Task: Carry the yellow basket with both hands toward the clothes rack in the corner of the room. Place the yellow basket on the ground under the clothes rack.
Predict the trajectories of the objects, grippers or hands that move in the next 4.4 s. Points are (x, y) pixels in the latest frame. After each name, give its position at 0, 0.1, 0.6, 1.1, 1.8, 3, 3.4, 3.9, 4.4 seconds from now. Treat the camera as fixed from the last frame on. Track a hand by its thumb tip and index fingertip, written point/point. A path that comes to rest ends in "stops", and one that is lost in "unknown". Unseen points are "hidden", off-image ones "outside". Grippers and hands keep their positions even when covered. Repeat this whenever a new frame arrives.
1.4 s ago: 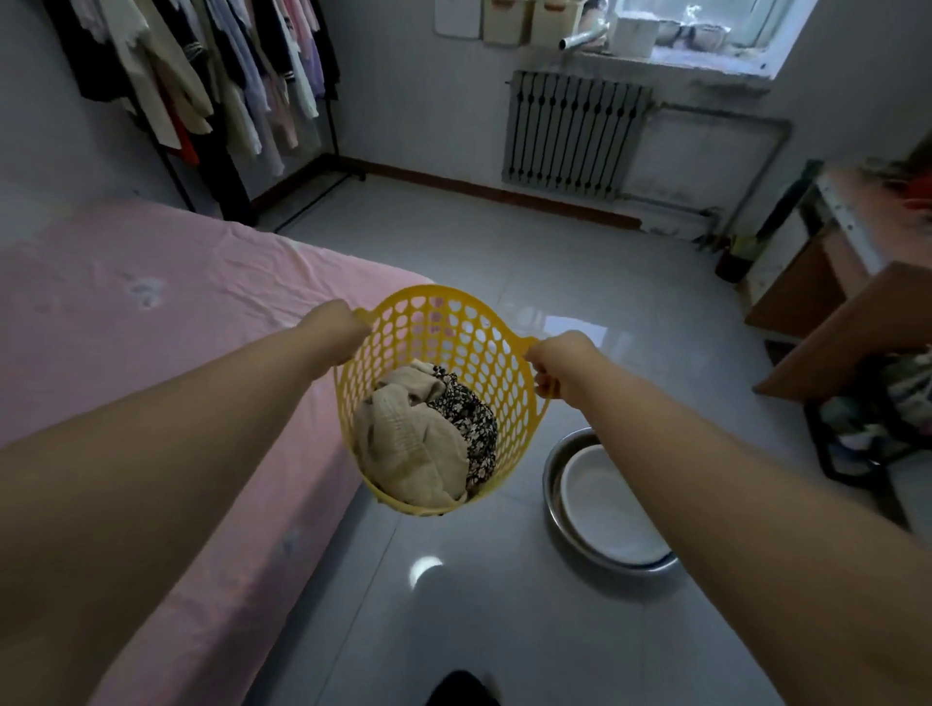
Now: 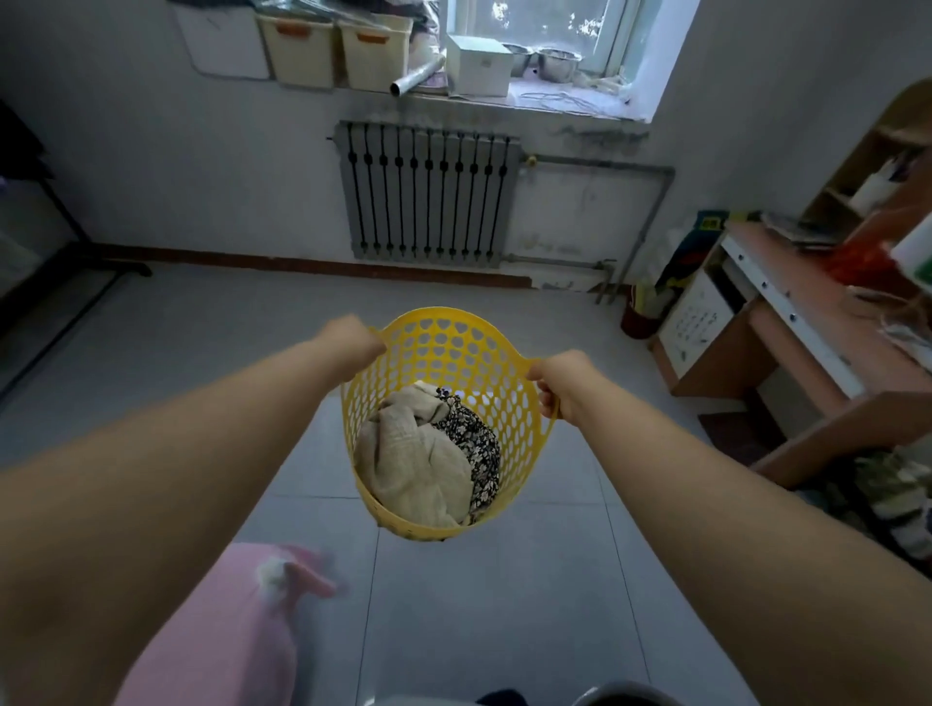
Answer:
yellow laundry basket with clothes: (444, 422) (444, 389) (425, 278) (297, 224) (203, 148) (95, 154) (117, 201) (132, 220) (134, 223)
left hand: (381, 346)/(367, 354) (381, 322)/(369, 328) (351, 248)/(347, 256) (221, 203)/(220, 208) (135, 139)/(137, 141) (55, 163)/(54, 153) (86, 210)/(84, 203) (107, 228)/(106, 222) (106, 218)/(106, 230)
right hand: (533, 387)/(538, 379) (525, 352)/(531, 343) (457, 225)/(460, 220) (313, 170)/(316, 162) (211, 111)/(215, 105) (111, 138)/(113, 140) (131, 187)/(128, 187) (139, 205)/(136, 206) (138, 211)/(131, 209)

